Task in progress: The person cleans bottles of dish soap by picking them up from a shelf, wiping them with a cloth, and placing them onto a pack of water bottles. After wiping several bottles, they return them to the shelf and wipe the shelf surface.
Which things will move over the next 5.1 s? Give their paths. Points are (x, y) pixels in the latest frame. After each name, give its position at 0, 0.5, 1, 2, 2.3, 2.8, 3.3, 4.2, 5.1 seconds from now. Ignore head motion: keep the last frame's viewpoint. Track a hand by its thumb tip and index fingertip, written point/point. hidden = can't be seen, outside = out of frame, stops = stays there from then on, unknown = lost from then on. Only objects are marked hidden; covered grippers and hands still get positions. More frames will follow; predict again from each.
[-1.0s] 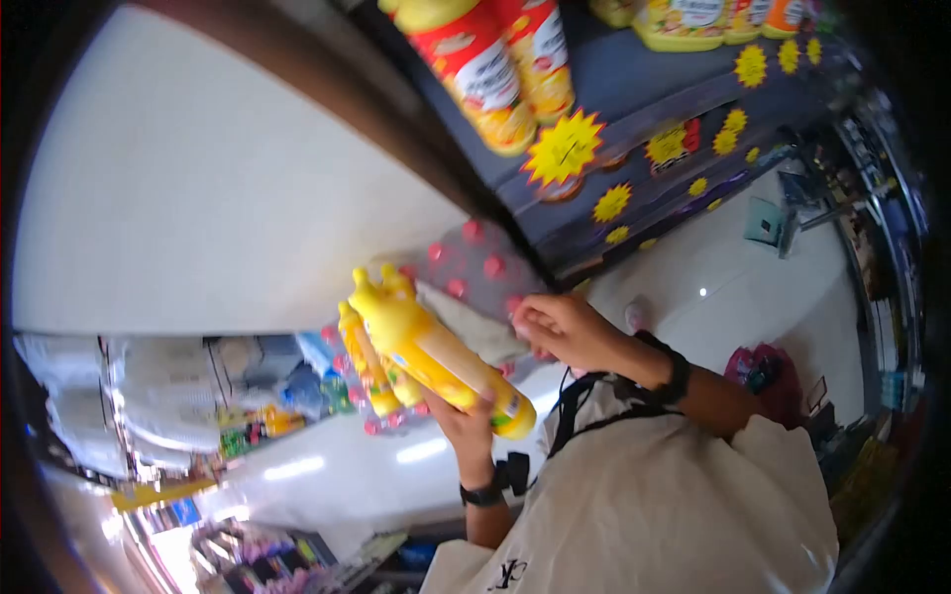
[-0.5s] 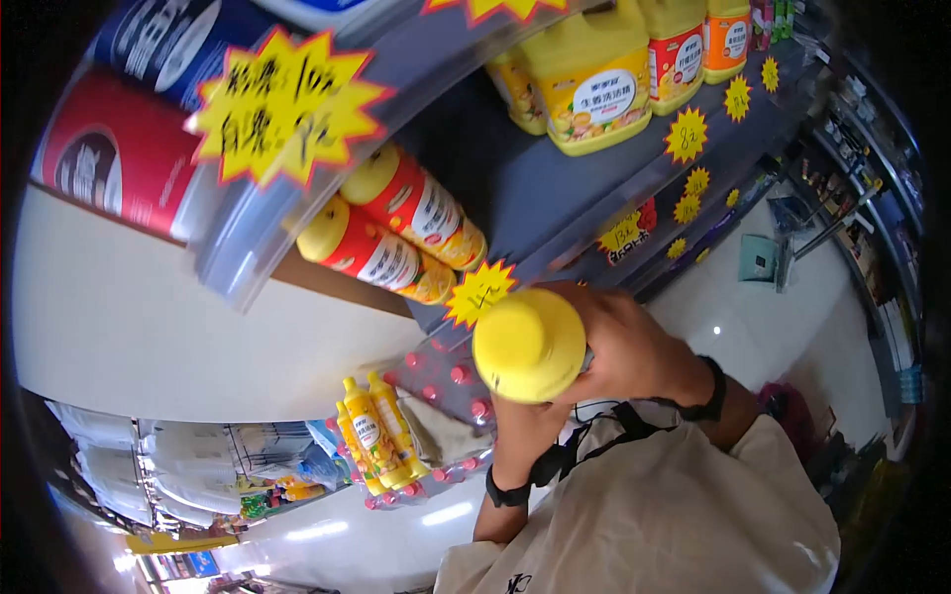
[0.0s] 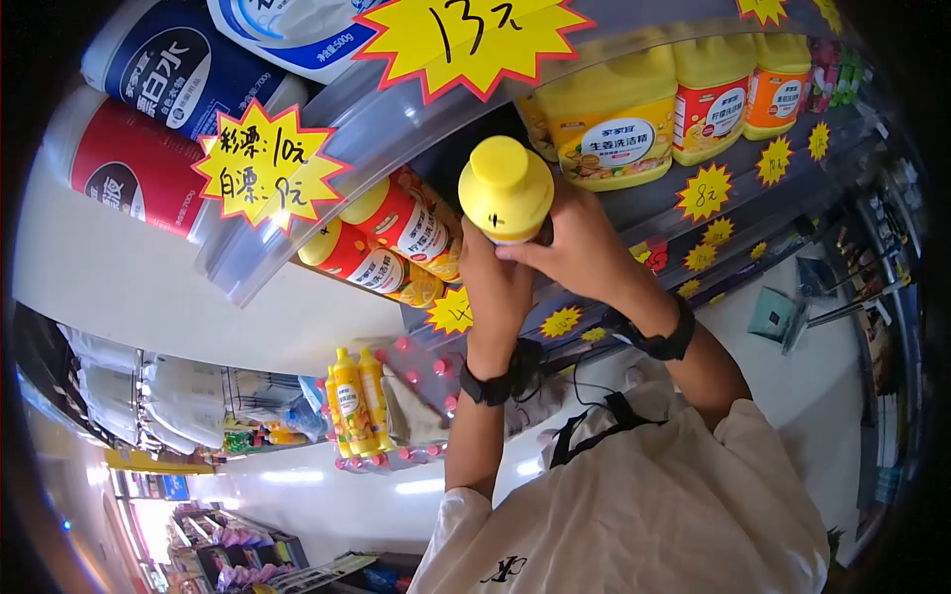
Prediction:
yellow dish soap bottle: (508, 200) (470, 178) (470, 177) (450, 158) (445, 153) (445, 163) (445, 163) (445, 163) hidden
yellow dish soap bottle: (351, 404) (351, 404) (351, 404) (351, 404) (351, 404) (351, 404) (349, 394) (522, 331) (463, 185)
left hand: (529, 235)/(495, 203) (510, 237)/(477, 205) (518, 266)/(483, 232) (544, 323)/(543, 298) (536, 326)/(535, 300) (359, 400)/(361, 404) (366, 412)/(349, 416) (525, 352)/(480, 321) (538, 292)/(489, 240)
right hand: (504, 249)/(511, 180) (482, 205)/(496, 162) (496, 228)/(522, 184) (474, 193)/(480, 168) (461, 198)/(468, 154) (487, 199)/(487, 159) (508, 380)/(505, 361) (483, 386)/(496, 326) (474, 221)/(471, 173)

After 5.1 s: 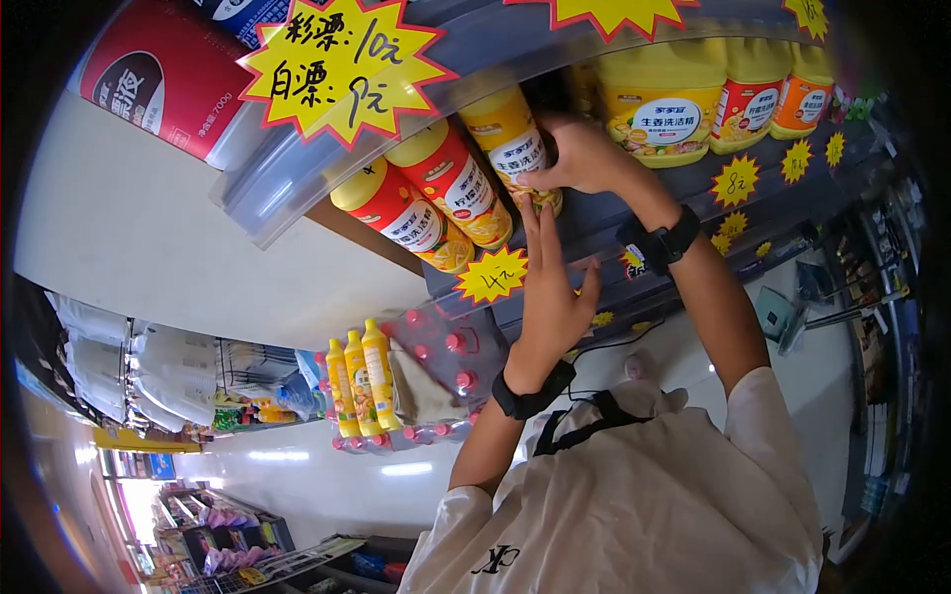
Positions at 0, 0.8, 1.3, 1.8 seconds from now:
left hand: (587, 258)/(546, 198) (574, 290)/(570, 269) (412, 374)/(412, 371) (346, 415)/(333, 416)
right hand: (524, 181)/(521, 132) (527, 210)/(550, 172) (521, 197)/(540, 169) (518, 189)/(533, 166)

